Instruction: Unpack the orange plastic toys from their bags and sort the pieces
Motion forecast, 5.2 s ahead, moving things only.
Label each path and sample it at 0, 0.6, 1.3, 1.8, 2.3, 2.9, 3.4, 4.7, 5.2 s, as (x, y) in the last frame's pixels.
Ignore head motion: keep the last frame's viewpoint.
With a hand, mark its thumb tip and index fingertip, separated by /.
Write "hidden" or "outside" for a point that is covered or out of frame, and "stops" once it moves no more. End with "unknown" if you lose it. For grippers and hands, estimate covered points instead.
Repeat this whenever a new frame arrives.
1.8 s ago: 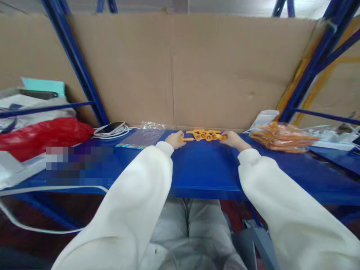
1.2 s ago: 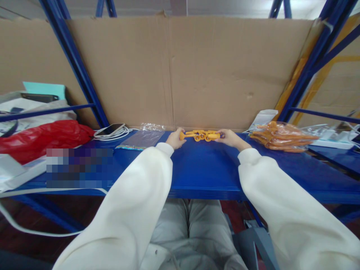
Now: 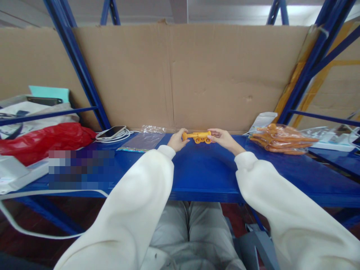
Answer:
clear plastic bag: (143, 140) (143, 140) (143, 140) (143, 140) (143, 140) (143, 140) (143, 140) (154, 139) (158, 139)
orange plastic toy horn: (197, 136) (198, 136) (197, 135) (197, 135) (197, 135) (197, 135) (210, 130) (221, 139) (222, 139)
left hand: (188, 141)/(188, 134) (189, 141)/(189, 135) (189, 140)/(189, 134) (189, 140)/(189, 134) (190, 140)/(189, 134) (188, 140)/(189, 134) (185, 141)/(185, 129) (169, 141)/(167, 140) (169, 143)/(169, 142)
right hand: (205, 137)/(205, 131) (206, 139)/(207, 134) (205, 135)/(206, 135) (204, 138)/(205, 132) (205, 137)/(205, 131) (205, 139)/(204, 130) (214, 134)/(213, 127) (219, 146)/(215, 137) (219, 145)/(217, 136)

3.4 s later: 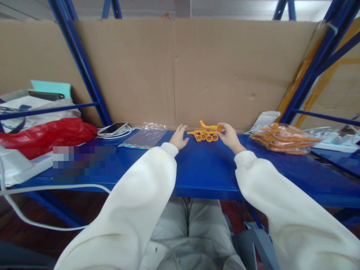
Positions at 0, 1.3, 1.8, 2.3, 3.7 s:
clear plastic bag: (146, 136) (155, 136) (159, 136) (161, 138) (165, 137)
orange plastic toy horn: (211, 127) (223, 137) (223, 137) (223, 137) (229, 136)
left hand: (186, 138)/(186, 126) (170, 138)/(168, 138) (170, 140)/(170, 139) (175, 140)/(175, 138) (183, 145)/(186, 143)
right hand: (216, 132)/(215, 125) (220, 144)/(217, 135) (220, 144)/(218, 134) (220, 143)/(218, 135) (229, 140)/(236, 137)

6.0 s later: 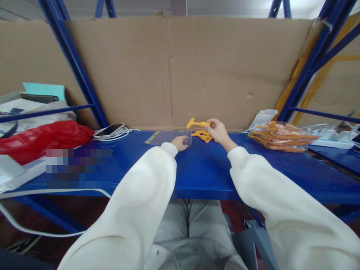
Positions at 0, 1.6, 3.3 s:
clear plastic bag: (169, 138) (171, 137) (182, 139)
orange plastic toy horn: (201, 124) (194, 137) (185, 140)
right hand: (207, 126)/(205, 122) (195, 137)/(192, 133) (193, 145)/(188, 141)

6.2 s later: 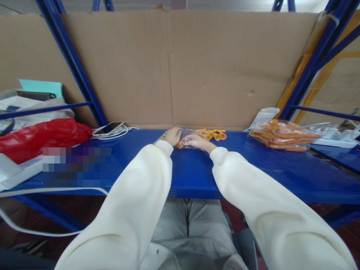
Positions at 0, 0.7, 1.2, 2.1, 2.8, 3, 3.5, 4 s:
orange plastic toy horn: (206, 135) (201, 133) (200, 134) (209, 133) (206, 137) (197, 140) (193, 141) (192, 139)
left hand: (179, 131)/(183, 129) (183, 133)/(182, 129) (181, 133)/(181, 128) (182, 134)/(181, 128) (182, 134)/(181, 128) (184, 135)/(183, 129) (187, 135)/(186, 129) (187, 135)/(186, 129)
right hand: (181, 145)/(181, 144) (201, 132)/(198, 133) (200, 136)/(200, 132) (208, 135)/(212, 135) (211, 140)/(211, 136) (202, 142)/(204, 142) (193, 143)/(199, 143) (192, 141)/(196, 141)

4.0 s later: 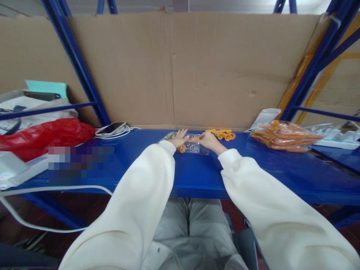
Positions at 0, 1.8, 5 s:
orange plastic toy horn: (193, 139) (188, 138) (179, 136)
orange plastic toy horn: (217, 134) (217, 134) (210, 130)
right hand: (193, 141)/(198, 141) (193, 142)/(191, 139) (209, 137)/(207, 138)

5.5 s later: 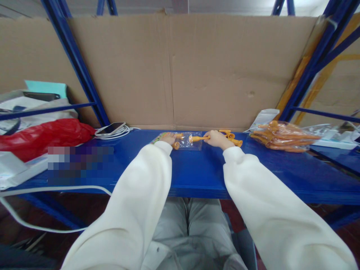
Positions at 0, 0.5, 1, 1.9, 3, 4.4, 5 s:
orange plastic toy horn: (178, 136) (178, 137) (179, 138) (181, 139) (182, 140) (185, 142) (185, 141)
orange plastic toy horn: (201, 139) (192, 134) (192, 134) (193, 136) (192, 141) (192, 138) (192, 137)
right hand: (206, 140)/(203, 139) (200, 137)/(198, 138) (199, 138)/(196, 137) (197, 141)/(198, 140) (192, 146)/(188, 141) (195, 142)/(195, 135) (194, 145)/(195, 136)

